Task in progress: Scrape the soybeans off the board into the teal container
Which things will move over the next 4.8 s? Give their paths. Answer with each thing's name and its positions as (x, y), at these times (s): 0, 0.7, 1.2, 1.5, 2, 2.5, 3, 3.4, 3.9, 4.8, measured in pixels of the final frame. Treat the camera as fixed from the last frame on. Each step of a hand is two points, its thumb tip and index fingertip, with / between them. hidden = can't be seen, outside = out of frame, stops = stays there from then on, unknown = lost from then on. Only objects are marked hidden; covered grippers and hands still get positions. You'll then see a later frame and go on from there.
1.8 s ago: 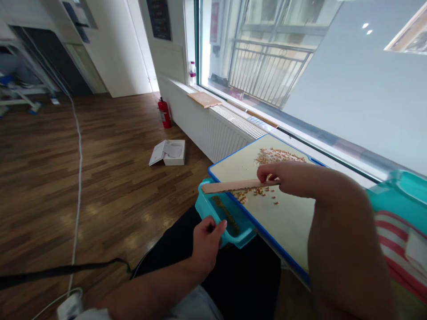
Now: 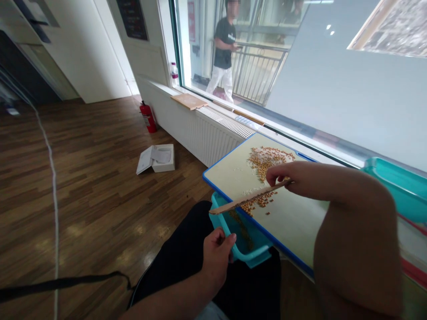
teal plastic container: (240, 233) (238, 231) (234, 232) (234, 230) (233, 231) (234, 230) (235, 229) (232, 229) (235, 227) (230, 235)
brown cardboard piece: hidden (248, 177) (301, 160) (291, 179) (275, 183) (272, 185) (285, 177) (305, 183) (280, 184) (266, 200)
left hand: (235, 234)/(227, 245) (230, 231)/(224, 239) (227, 231)/(220, 239) (227, 230)/(218, 240) (227, 232)/(217, 242) (230, 236)/(223, 246) (226, 237)/(223, 240) (221, 233)/(221, 237) (225, 238)/(224, 242) (226, 241)/(224, 247)

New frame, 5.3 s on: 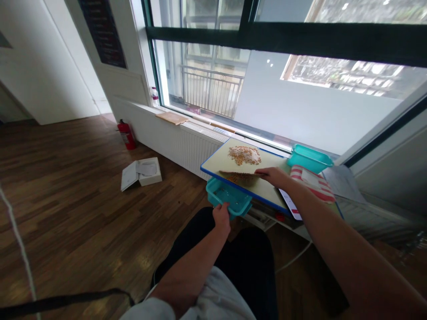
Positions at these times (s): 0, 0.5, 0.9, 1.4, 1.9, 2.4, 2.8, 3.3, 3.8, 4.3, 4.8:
teal plastic container: (229, 196) (232, 200) (234, 202) (235, 203) stops
brown cardboard piece: (240, 177) (239, 179) (239, 180) (242, 183) (241, 186) (257, 163) (253, 165) (248, 174) (241, 174) (238, 175) (235, 179)
soybeans: (240, 180) (241, 183) (244, 184) (247, 186) (251, 187) (251, 187) (251, 187) (251, 187) (249, 188) (246, 188) (245, 156)
left hand: (228, 203)/(226, 208) (230, 205)/(228, 209) (233, 207)/(230, 211) (234, 208)/(232, 213) (234, 208)/(232, 213) (236, 208)/(233, 214) (236, 209)/(233, 214) (236, 210)/(233, 216) (237, 212)/(234, 217) (238, 210)/(236, 215) (238, 208)/(236, 213)
right hand: (260, 175)/(253, 173) (262, 181)/(252, 177) (264, 183)/(254, 179) (267, 184)/(257, 180) (263, 182)/(256, 181) (278, 169)/(271, 164) (268, 171)/(266, 167) (264, 181)/(262, 175) (256, 185)/(252, 178) (253, 189)/(250, 182) (253, 185)/(248, 179)

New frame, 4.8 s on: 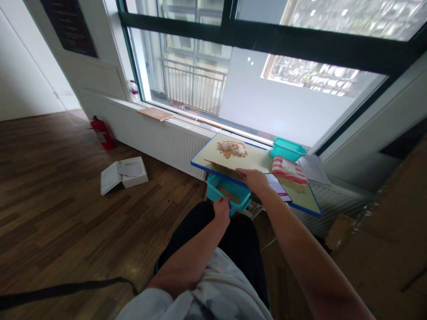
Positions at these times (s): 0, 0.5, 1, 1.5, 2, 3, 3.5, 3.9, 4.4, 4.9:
brown cardboard piece: (225, 170) (228, 176) (232, 176) (235, 176) (239, 177) (241, 180) (248, 179) (250, 178) (253, 178) (257, 182)
right hand: (242, 173)/(237, 169) (249, 180)/(243, 176) (252, 180)/(247, 176) (256, 178)/(250, 174) (257, 181)/(251, 175) (260, 185)/(255, 179) (271, 187)/(264, 181) (273, 186)/(266, 180) (276, 187)/(270, 181) (280, 190)/(274, 185)

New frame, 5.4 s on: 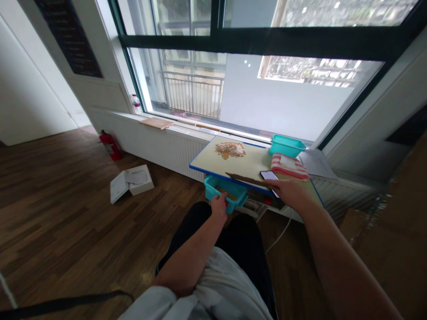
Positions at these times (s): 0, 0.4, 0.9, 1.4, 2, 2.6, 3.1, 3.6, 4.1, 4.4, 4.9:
teal plastic container: (225, 193) (226, 192) (226, 193) (223, 192) (209, 189) (212, 188) (211, 189) (211, 190) (214, 189) (214, 190) (210, 190)
brown cardboard piece: (249, 180) (254, 179) (255, 186) (248, 160) (244, 133) (247, 130) (245, 132) (243, 136) (233, 126) (224, 135) (223, 139)
left hand: (226, 193)/(223, 198) (227, 193)/(224, 198) (226, 193)/(223, 198) (223, 193)/(221, 198) (202, 194)/(203, 196) (205, 194)/(206, 195) (205, 193)/(206, 195) (206, 193)/(207, 195) (208, 194)/(210, 197) (209, 194)/(209, 198) (205, 195)/(205, 199)
right hand: (272, 185)/(264, 181) (277, 185)/(270, 181) (278, 191)/(272, 185) (267, 173)/(264, 167) (250, 147)/(255, 146) (252, 147)/(258, 142) (253, 147)/(258, 142) (250, 148)/(254, 144) (245, 137)/(247, 133) (236, 136)/(236, 134) (232, 138)/(231, 137)

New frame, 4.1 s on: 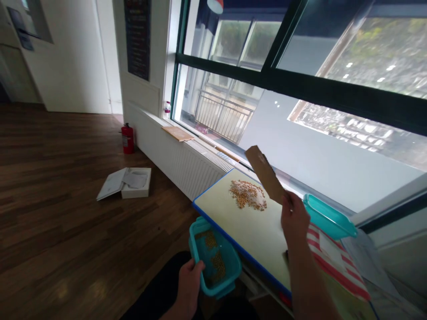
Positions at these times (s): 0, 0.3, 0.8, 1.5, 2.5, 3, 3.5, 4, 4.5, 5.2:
brown cardboard piece: (267, 175) (250, 180) (245, 183) (245, 186) (244, 188) (243, 193) (243, 199) (242, 208) (240, 220) (241, 225)
soybeans: (248, 195) (248, 195) (248, 195) (244, 198) (246, 199) (244, 198) (238, 202) (229, 209) (225, 220) (222, 222)
left hand: (204, 263)/(206, 268) (205, 263)/(204, 270) (199, 260)/(198, 267) (201, 257)/(200, 262) (200, 259)/(197, 265) (200, 259)/(196, 264) (201, 258)/(197, 263) (204, 253)/(199, 260) (207, 251)/(202, 258) (209, 251)/(204, 259)
right hand: (283, 198)/(284, 192) (267, 189)/(265, 184) (259, 188)/(256, 184) (259, 188)/(255, 184) (257, 194)/(252, 188) (261, 200)/(254, 194) (265, 206)/(256, 200) (269, 216)/(257, 209) (270, 230)/(259, 221) (273, 235)/(261, 226)

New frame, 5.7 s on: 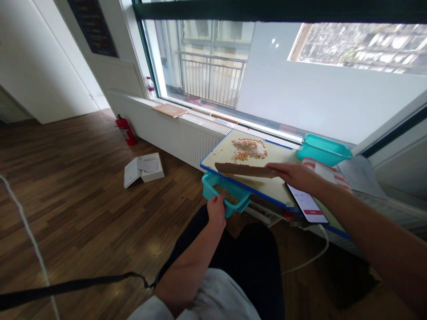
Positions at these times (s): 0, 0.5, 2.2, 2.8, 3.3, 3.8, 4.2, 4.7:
teal plastic container: (226, 193) (226, 194) (212, 191) (215, 194) (219, 196) (225, 197) (224, 195) (230, 195)
brown cardboard piece: (246, 170) (244, 147) (210, 142) (210, 158) (218, 167) (222, 169) (224, 171) (228, 173)
soybeans: (231, 175) (232, 165) (232, 165) (232, 166) (231, 171) (231, 174) (233, 176) (250, 147)
left hand: (225, 193)/(222, 200) (224, 196)/(221, 204) (207, 193)/(206, 201) (208, 196)/(206, 201) (214, 197)/(212, 202) (218, 197)/(217, 202) (221, 196)/(219, 203) (229, 198)/(227, 204)
right hand: (275, 170)/(264, 166) (267, 152)/(261, 146) (228, 141)/(221, 142) (233, 156)/(227, 155) (245, 160)/(236, 162) (250, 159)/(240, 160) (250, 158)/(242, 161) (255, 163)/(247, 166)

